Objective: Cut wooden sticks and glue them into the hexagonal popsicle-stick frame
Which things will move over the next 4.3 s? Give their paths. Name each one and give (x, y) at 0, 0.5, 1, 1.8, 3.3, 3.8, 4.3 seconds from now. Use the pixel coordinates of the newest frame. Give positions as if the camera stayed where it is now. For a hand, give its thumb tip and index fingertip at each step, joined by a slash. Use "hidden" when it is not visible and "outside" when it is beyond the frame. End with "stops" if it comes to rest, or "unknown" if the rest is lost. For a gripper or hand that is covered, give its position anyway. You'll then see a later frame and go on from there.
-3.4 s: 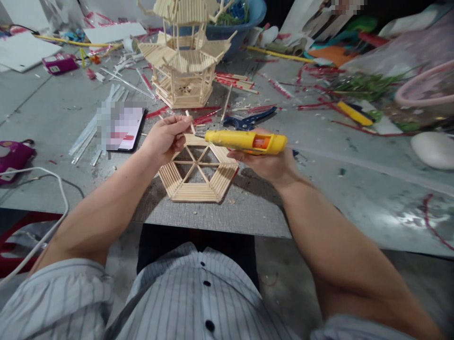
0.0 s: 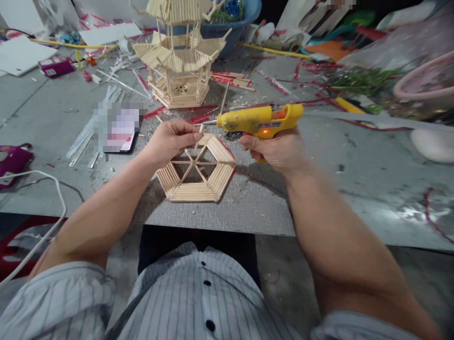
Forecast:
yellow hot glue gun: (262, 120) (263, 120) (263, 120) (261, 122) hidden (312, 133) (312, 133)
short wooden stick: (199, 135) (199, 135) (199, 134) (199, 134) (196, 180) stops
left hand: (202, 135)/(198, 138) (202, 136)/(199, 138) (204, 135)/(198, 136) (205, 133)/(199, 137) (197, 180)/(200, 184) (195, 181)/(198, 185) (195, 182)/(198, 187)

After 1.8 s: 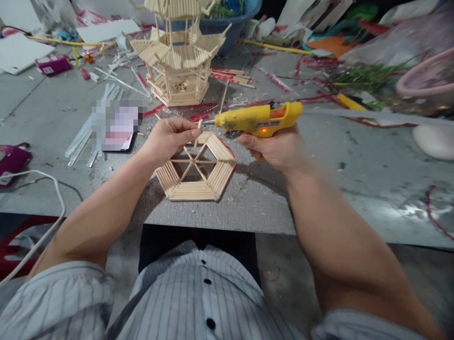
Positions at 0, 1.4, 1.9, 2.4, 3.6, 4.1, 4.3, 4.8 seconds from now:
yellow hot glue gun: (261, 119) hidden (313, 130) stops
short wooden stick: (198, 132) (195, 179) (195, 180) stops
left hand: (204, 132)/(198, 135) (196, 179)/(199, 183) stops

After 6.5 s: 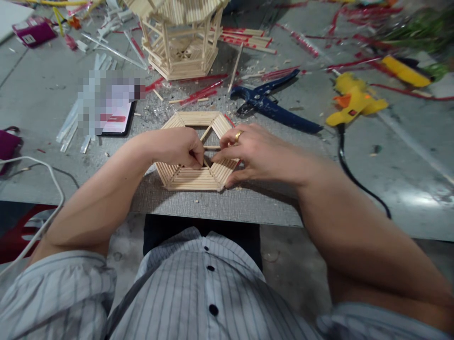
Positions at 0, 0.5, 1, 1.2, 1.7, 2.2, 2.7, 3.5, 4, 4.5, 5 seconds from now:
hexagonal stick frame: (199, 149) (199, 149) (199, 149) (199, 149) (199, 149) (199, 149) (199, 149) (199, 149) (196, 150) (204, 140) (201, 137)
left hand: (197, 167)/(199, 170) (197, 168)/(199, 171) (196, 166)/(199, 170) (196, 166)/(200, 170) (196, 166)/(199, 170) (196, 166)/(199, 170) (196, 165)/(199, 170) (195, 165)/(199, 170) (200, 154)/(202, 160) (177, 108)/(179, 113) (170, 98)/(168, 109)
right hand: (220, 185)/(211, 164) (219, 184)/(211, 164) (218, 182)/(211, 164) (218, 182)/(212, 163) (220, 183)/(211, 163) (219, 183)/(212, 163) (219, 184)/(211, 164) (219, 183)/(211, 164) (218, 184)/(209, 165) (208, 184)/(213, 160) (230, 123)/(231, 137)

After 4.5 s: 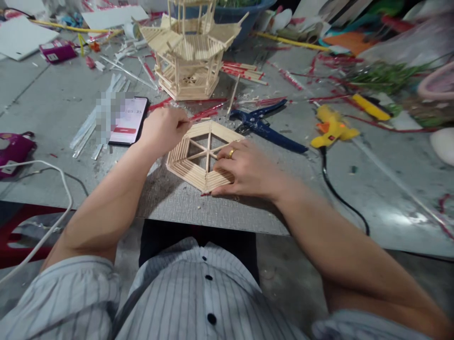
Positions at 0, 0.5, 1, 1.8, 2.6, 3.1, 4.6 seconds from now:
long wooden stick: (233, 95) (233, 95) (233, 95) (232, 90) (222, 102) (210, 122) (238, 167)
left hand: (186, 125)/(187, 129) (180, 116)/(177, 125) (181, 120)/(182, 121) (182, 121)/(182, 126) (177, 120)/(178, 124) (186, 113)/(189, 103) (211, 169)/(213, 172)
right hand: (211, 193)/(215, 171) (232, 141)/(232, 152) (253, 121)/(248, 122) (218, 105)/(229, 99) (235, 139)/(236, 141) (238, 144)/(240, 148) (232, 169)/(228, 172)

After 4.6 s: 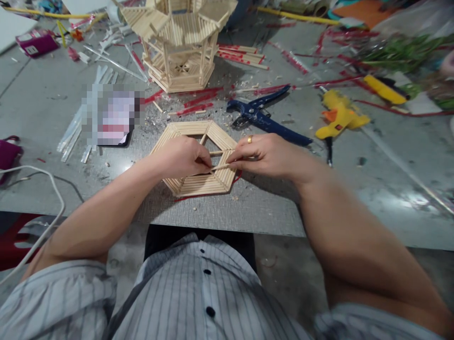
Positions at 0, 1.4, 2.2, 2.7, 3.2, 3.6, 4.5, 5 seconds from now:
long wooden stick: (234, 165) (245, 167) (249, 145) (229, 88) (224, 50) (267, 21) (299, 117) (276, 67)
blue cutting pliers: (260, 115) (260, 115) (260, 115) (257, 113) (311, 46) (332, 51) (310, 64) (328, 60)
left hand: (206, 169)/(209, 171) (204, 171)/(204, 175) (203, 147)/(204, 152) (191, 121)/(191, 130) (190, 110)/(188, 120) (200, 116)/(197, 122) (216, 145)/(210, 151) (211, 128)/(206, 135)
right hand: (229, 167)/(224, 170) (215, 171)/(213, 175) (241, 136)/(234, 135) (264, 132)/(264, 127) (290, 88)/(295, 92) (276, 110)/(275, 99) (265, 134)/(260, 115) (269, 126)/(266, 108)

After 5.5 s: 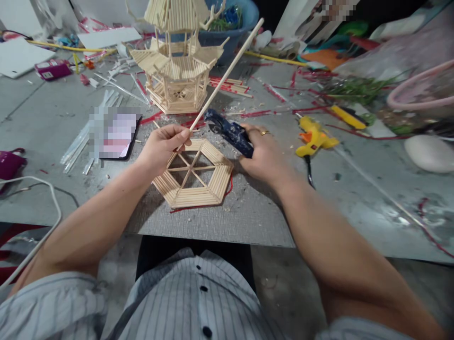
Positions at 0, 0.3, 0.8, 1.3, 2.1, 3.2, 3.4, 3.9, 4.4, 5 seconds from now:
long wooden stick: (224, 77) (248, 73) (258, 93) (258, 91) (256, 85) (235, 98) (233, 99) (189, 121) (153, 138) (153, 138)
blue cutting pliers: (231, 133) (226, 137) (219, 145) (219, 146) (217, 147) (218, 138) (218, 138) (239, 126) (234, 136) (232, 139)
short wooden stick: hidden hidden hidden hidden hidden hidden hidden (187, 144) (201, 182) (198, 185)
left hand: (193, 131)/(187, 139) (199, 136)/(193, 144) (200, 143)/(198, 151) (204, 145)/(195, 154) (201, 145)/(196, 154) (201, 142)/(199, 152) (201, 143)/(196, 155) (196, 148)/(196, 152) (196, 185)/(196, 189) (193, 185)/(191, 192)
right hand: (237, 156)/(234, 125) (235, 159)/(231, 128) (232, 165)/(220, 139) (231, 164)/(220, 141) (230, 167)/(222, 149) (226, 157)/(232, 154) (221, 156)/(230, 156) (231, 141)/(249, 139) (228, 149)/(247, 140) (227, 154)/(243, 141)

